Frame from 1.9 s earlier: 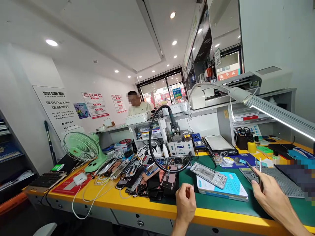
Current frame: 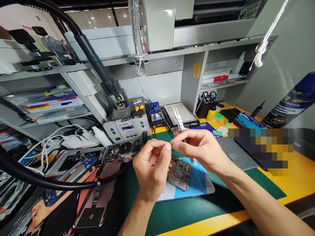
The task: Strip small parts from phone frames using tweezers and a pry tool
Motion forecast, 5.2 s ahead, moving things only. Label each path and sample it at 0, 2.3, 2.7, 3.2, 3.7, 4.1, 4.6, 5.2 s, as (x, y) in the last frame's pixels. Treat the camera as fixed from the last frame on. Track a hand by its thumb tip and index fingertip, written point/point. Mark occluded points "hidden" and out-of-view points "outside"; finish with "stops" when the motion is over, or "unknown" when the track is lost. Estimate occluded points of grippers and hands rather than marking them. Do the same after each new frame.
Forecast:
metal tweezers: (179, 121) hidden (177, 125) (172, 121) (174, 121) (181, 119) (181, 124) (178, 122)

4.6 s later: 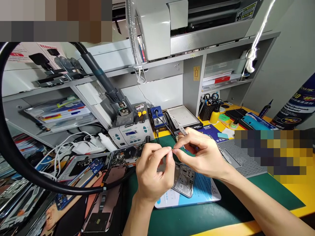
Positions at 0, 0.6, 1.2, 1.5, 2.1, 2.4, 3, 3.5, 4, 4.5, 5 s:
metal tweezers: (181, 128) (177, 127) (173, 135) (173, 133) (173, 132) (173, 129) (178, 131) (180, 131) (178, 143) (170, 130) (172, 130)
tiny flex cable part: (172, 149) (173, 150) (174, 160) (174, 157) (173, 153) (173, 153) (171, 151) (173, 151) (166, 153) (168, 149) (170, 148)
left hand: (168, 155)/(172, 150) (169, 156)/(172, 157) (170, 160)/(168, 163) (173, 157)/(170, 161) (174, 151)/(170, 153) (173, 152)/(170, 147) (167, 156)/(167, 142) (168, 157)/(168, 140) (164, 147)/(166, 155) (165, 149)/(168, 151) (168, 150)/(170, 152)
right hand: (175, 149)/(176, 152) (177, 150)/(178, 154) (173, 155)/(179, 159) (175, 155)/(180, 158) (176, 161)/(180, 160) (178, 155)/(179, 157) (174, 154)/(174, 151) (177, 151)/(178, 154) (175, 155)/(167, 156) (169, 150)/(169, 154) (172, 150)/(173, 153)

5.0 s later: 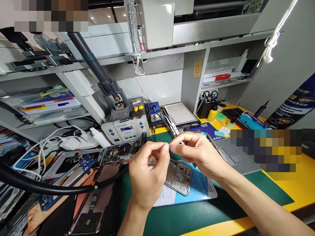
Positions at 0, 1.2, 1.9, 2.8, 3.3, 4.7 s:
metal tweezers: (172, 127) (171, 123) (172, 131) (171, 129) stops
tiny flex cable part: (169, 146) (169, 146) (171, 151) (172, 153) (166, 146) (171, 149)
left hand: (166, 148)/(169, 150) (169, 150)/(170, 157) (171, 153)/(168, 159) (172, 153)/(172, 160) (164, 143)/(167, 145) (170, 149)/(172, 153)
right hand: (171, 148)/(172, 151) (171, 147)/(173, 150) (171, 152)/(176, 157) (175, 153)/(175, 155) (166, 149)/(164, 153) (172, 154)/(173, 155)

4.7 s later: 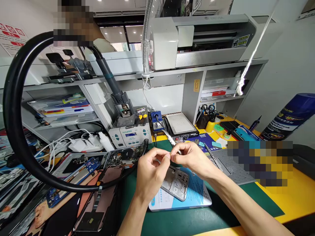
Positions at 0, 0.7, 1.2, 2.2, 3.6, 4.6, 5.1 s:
metal tweezers: (169, 138) (170, 134) (171, 135) (171, 136) (171, 140) (171, 137) (197, 142)
tiny flex cable part: (170, 155) (169, 153) (170, 154) (168, 152) (171, 157) (171, 156) (162, 149)
left hand: (170, 155)/(171, 159) (168, 155)/(168, 160) (170, 156)/(170, 161) (166, 151)/(167, 154) (169, 148)/(168, 150) (170, 158)/(170, 161) (163, 150)/(163, 151)
right hand: (172, 160)/(172, 160) (170, 153)/(169, 156) (172, 156)/(170, 157) (169, 155)/(167, 158) (169, 158)/(173, 162) (172, 156)/(172, 158) (194, 138)/(192, 136)

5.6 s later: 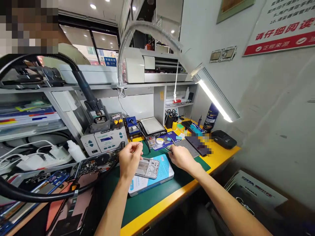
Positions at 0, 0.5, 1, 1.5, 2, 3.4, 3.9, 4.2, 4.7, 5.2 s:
silver phone frame: (147, 168) (147, 168) (147, 168) (147, 168) (146, 168) (149, 224) (150, 235) outside (146, 234) (119, 206)
metal tweezers: (168, 150) (172, 158) (172, 158) (172, 158) (172, 158) (172, 158) (172, 158) (172, 158) (172, 158) hidden
tiny flex cable part: (141, 144) (155, 149) (164, 170) (171, 167) (176, 166) (171, 192) (171, 202) (170, 202) (160, 196) (155, 162)
left hand: (142, 144)/(142, 146) (156, 147)/(155, 151) (167, 169)/(164, 172) (147, 164)/(147, 159) (129, 179)/(144, 159) (129, 224)/(132, 200) (121, 233)/(127, 216) (120, 235)/(124, 214) outside/(154, 224) (119, 197)/(130, 192)
right hand: (168, 155)/(169, 151) (165, 161)/(165, 158) (165, 170)/(161, 163) (171, 167)/(169, 171) (177, 165)/(173, 169) (172, 193)/(170, 198) (174, 203)/(172, 206) (173, 202)/(171, 204) (162, 198)/(162, 202) (152, 162)/(153, 160)

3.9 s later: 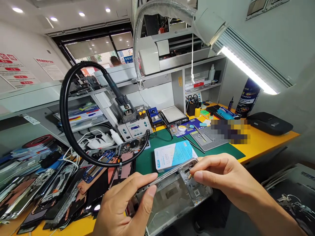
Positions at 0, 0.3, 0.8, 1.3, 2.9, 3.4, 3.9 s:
silver phone frame: (173, 195) (175, 198) (173, 197) (150, 175) hidden hidden (142, 129)
metal tweezers: (194, 144) (194, 144) (194, 144) hidden (193, 120) (189, 112) (183, 103)
tiny flex cable part: (190, 174) (190, 174) (181, 170) (177, 146) hidden hidden hidden
left hand: (151, 189)/(154, 179) (150, 190)/(152, 178) (170, 199)/(178, 192) (148, 169)/(156, 167) unknown
right hand: (193, 175)/(192, 177) (192, 174)/(191, 176) (183, 172)/(183, 176) (174, 145)/(175, 144) (186, 106)/(180, 111) unknown

